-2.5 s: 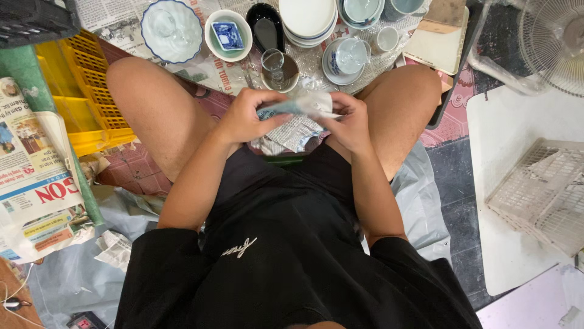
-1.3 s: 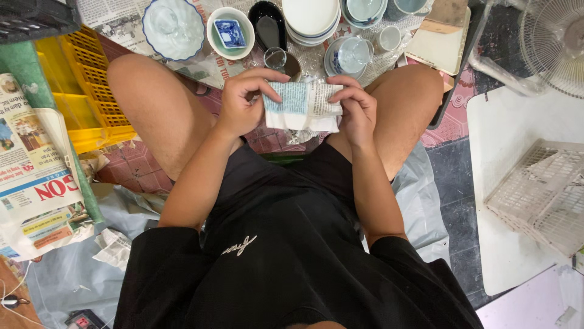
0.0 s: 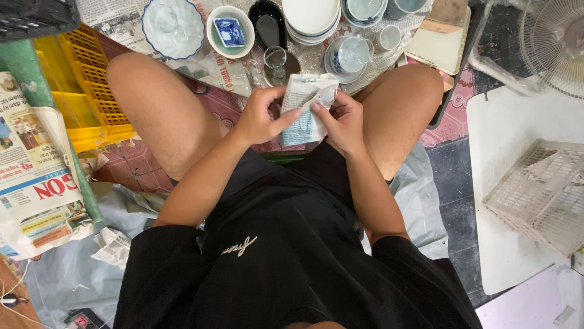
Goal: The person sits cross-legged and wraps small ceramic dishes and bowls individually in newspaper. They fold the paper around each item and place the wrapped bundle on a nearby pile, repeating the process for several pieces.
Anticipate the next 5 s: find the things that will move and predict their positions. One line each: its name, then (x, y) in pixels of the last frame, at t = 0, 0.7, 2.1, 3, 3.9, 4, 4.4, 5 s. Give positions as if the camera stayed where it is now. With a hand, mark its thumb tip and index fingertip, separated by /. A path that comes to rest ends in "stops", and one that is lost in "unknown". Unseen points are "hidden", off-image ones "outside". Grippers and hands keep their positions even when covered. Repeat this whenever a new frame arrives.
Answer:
small newspaper piece with blue patch: (307, 110) (305, 116) (305, 111) (303, 98) (307, 104) (306, 102) (307, 98) (303, 105)
left hand: (298, 112)/(299, 97) (287, 108)/(296, 110) (301, 127)/(295, 116) (295, 102)/(293, 88) (288, 112)/(302, 91) (294, 110)/(301, 83) (299, 109)/(303, 84) (288, 108)/(297, 102)

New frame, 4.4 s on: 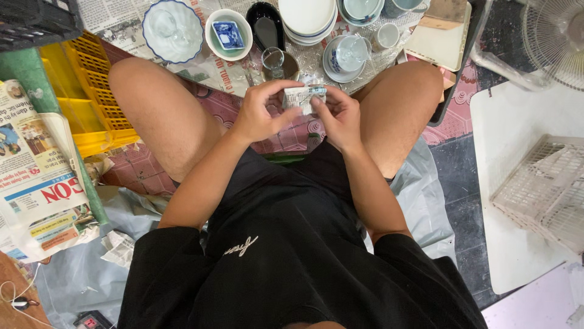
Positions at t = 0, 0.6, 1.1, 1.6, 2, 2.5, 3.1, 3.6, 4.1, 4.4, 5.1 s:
small newspaper piece with blue patch: (305, 99) (302, 105) (303, 104) (300, 102) (299, 110) (316, 124) (400, 162) (274, 102) outside hidden hidden
left hand: (297, 109)/(300, 85) (286, 109)/(295, 103) (285, 112)/(297, 101) (293, 104)/(294, 92) (292, 110)/(287, 112) (313, 128)/(304, 131) (396, 167)/(383, 169) (262, 114)/(271, 93) outside outside outside
right hand: (313, 101)/(312, 88) (311, 108)/(309, 96) (309, 107)/(309, 91) (308, 104)/(305, 95) (309, 109)/(309, 115) (330, 118)/(332, 124) (407, 162)/(408, 174) (323, 139)/(321, 111) (246, 184)/(224, 166) (246, 182)/(225, 165) (259, 128)/(244, 105)

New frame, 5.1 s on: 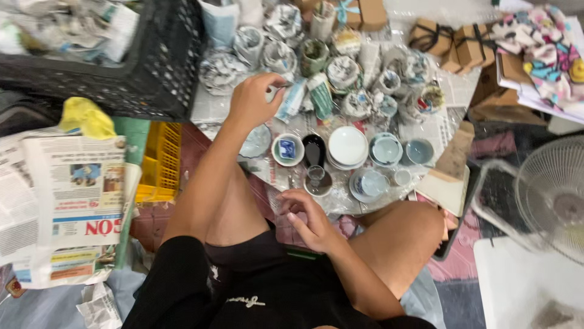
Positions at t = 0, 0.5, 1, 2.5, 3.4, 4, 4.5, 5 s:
newspaper sheet with blue stripe: (291, 101) (291, 101) (288, 77) (317, 188) (326, 187) (316, 180) (312, 192) (317, 190)
left hand: (281, 92)/(280, 82) (294, 105)/(293, 96) (292, 107)/(289, 98) (304, 183)/(312, 178) (315, 200)/(316, 173) (295, 184)/(306, 163) (285, 180)/(302, 174) (285, 176)/(310, 175)
right hand: (290, 216)/(285, 197) (298, 201)/(294, 186) (297, 199)/(295, 182) (329, 193)/(330, 177) (334, 196)/(333, 183) (344, 191)/(345, 183) (355, 202)/(355, 193) (363, 206)/(366, 196)

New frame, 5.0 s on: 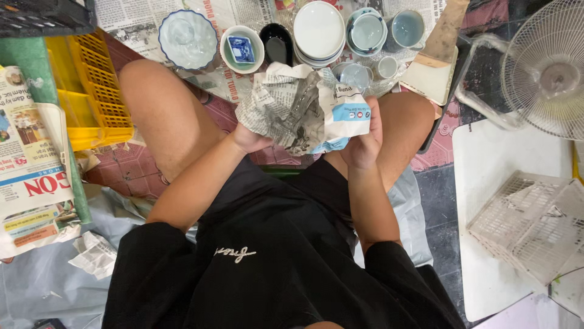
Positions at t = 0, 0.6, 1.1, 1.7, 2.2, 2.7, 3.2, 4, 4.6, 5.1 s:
newspaper sheet with blue stripe: (303, 110) (312, 116) (337, 133) (374, 166) (303, 163) (284, 153) (279, 149) (296, 130) (299, 117) (303, 113)
small clear shot glass: (299, 106) (301, 104) (308, 129) (255, 100) outside outside hidden hidden hidden hidden
left hand: (263, 98)/(293, 93) (231, 80)/(279, 76) (288, 126)/(298, 98) (247, 79)/(280, 86) (249, 8)/outside (251, 1)/outside unknown
right hand: (359, 122)/(362, 109) (373, 120)/(378, 106) (378, 133)/(376, 110) (411, 123)/(410, 106) (358, 116)/(357, 109) (336, 113)/(335, 107) (335, 111)/(334, 103) (343, 102)/(342, 95) (330, 110)/(333, 99) (338, 108)/(343, 92)

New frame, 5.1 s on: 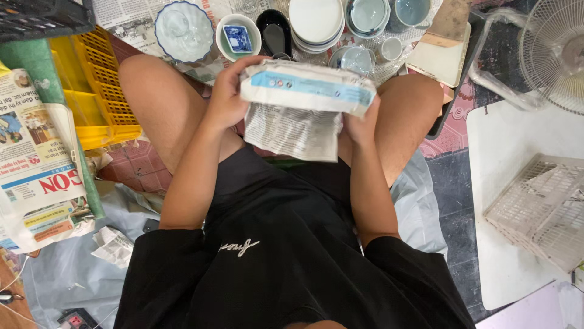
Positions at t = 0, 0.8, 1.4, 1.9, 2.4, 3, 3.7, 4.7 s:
newspaper sheet with blue stripe: (304, 105) (288, 115) (290, 110) (282, 101) (288, 101) (295, 133) (301, 132) (289, 111)
left hand: (265, 87)/(266, 61) (262, 91)/(261, 75) (265, 98)/(260, 94) (255, 88)/(252, 86) (225, 78)/(237, 53) (296, 115)/(293, 108) (294, 131)/(289, 122) (275, 94)/(270, 94)
right hand: (341, 98)/(345, 81) (326, 103)/(337, 86) (345, 93)/(337, 93) (322, 106)/(345, 64) (328, 102)/(348, 69) (324, 103)/(322, 100) (329, 101)/(324, 96) (322, 100)/(324, 101)

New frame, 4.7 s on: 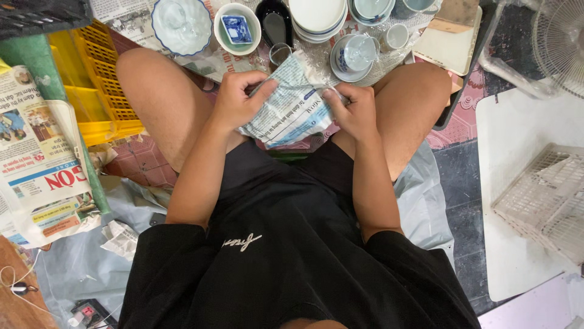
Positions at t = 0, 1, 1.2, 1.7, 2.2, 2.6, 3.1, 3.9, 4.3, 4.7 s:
newspaper sheet with blue stripe: (290, 103) (300, 129) (305, 125) (303, 101) (301, 84) (304, 87) (303, 108) (302, 103) (297, 91) (297, 89)
left hand: (275, 87)/(271, 87) (295, 110)/(286, 113) (295, 121)/(289, 116) (285, 103)/(283, 96) (283, 88)/(281, 85) (275, 87)/(279, 76) (262, 87)/(274, 91) (280, 92)/(280, 77) (279, 86)/(279, 79) (276, 82)/(277, 77)
right hand: (324, 91)/(326, 92) (330, 82)/(328, 81) (336, 79)/(333, 76) (342, 78)/(346, 72) (321, 89)/(321, 86) (330, 88)/(325, 81) (334, 92)/(326, 91) (321, 96)/(336, 63) (318, 94)/(318, 82) (316, 94)/(314, 87)

